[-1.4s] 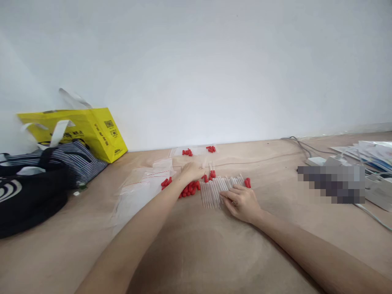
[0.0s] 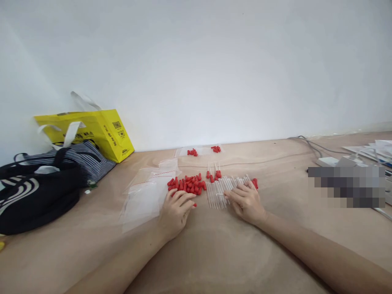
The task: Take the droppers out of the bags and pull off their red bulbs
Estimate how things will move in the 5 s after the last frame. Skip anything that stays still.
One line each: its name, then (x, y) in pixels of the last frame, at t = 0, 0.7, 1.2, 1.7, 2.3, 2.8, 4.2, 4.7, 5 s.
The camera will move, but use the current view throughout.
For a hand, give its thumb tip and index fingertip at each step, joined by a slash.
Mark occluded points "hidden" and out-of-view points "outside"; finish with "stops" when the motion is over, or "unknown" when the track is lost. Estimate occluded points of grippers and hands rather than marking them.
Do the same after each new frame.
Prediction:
red dropper bulb: (194, 206) (180, 187) hidden hidden hidden hidden hidden hidden hidden
red dropper bulb: (208, 175) (208, 175) (208, 175) (204, 185) (198, 199) (203, 198) hidden (165, 184) hidden
clear dropper tube: (208, 167) (208, 167) (208, 167) (209, 179) (211, 195) (210, 198) (234, 184) hidden hidden
left hand: (193, 204)/(197, 206) (185, 186)/(185, 180) (196, 170)/(193, 173) (211, 170)/(208, 171) (196, 200)/(195, 202) (201, 201)/(203, 199) (177, 188)/(181, 181) (171, 185)/(169, 183) (181, 179)/(181, 176)
right hand: (228, 196)/(223, 196) (244, 187)/(238, 190) (232, 192)/(228, 192) (229, 199)/(223, 197) (215, 198)/(213, 183) (214, 197)/(208, 197) (236, 187)/(227, 182) (235, 187)/(229, 184) (233, 190)/(228, 188)

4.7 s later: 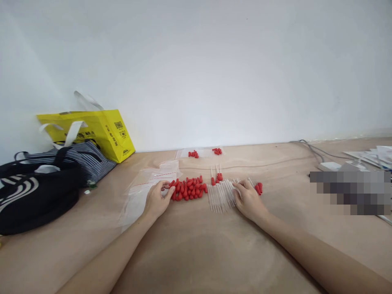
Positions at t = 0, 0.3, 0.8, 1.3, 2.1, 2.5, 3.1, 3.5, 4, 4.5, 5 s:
red dropper bulb: (218, 176) (218, 176) (211, 186) (202, 199) (208, 208) (209, 211) (195, 200) (175, 190) (180, 174) hidden hidden
clear dropper tube: hidden hidden hidden (217, 193) (215, 208) (215, 210) (240, 186) (247, 191) hidden hidden hidden
clear dropper with red bulb: (213, 179) (213, 179) (213, 179) (213, 179) (213, 179) (213, 179) (213, 179) (213, 179) (213, 179) (213, 181) (207, 189)
left hand: (172, 187)/(170, 185) (182, 181)/(182, 179) (222, 173)/(215, 172) (203, 200)/(201, 201) (208, 208)/(210, 204) (202, 208)/(209, 210) (189, 204)/(198, 197) (178, 190)/(179, 182) (188, 175)/(185, 177) (216, 177)/(212, 183) (202, 191)/(200, 194)
right hand: (236, 191)/(231, 187) (234, 194)/(230, 192) (229, 203)/(225, 203) (229, 196)/(230, 184) (222, 206)/(215, 206) (222, 209)/(216, 209) (243, 190)/(234, 181) (251, 190)/(244, 190) (239, 190)/(236, 189) (237, 191)/(234, 191) (233, 193)/(229, 183)

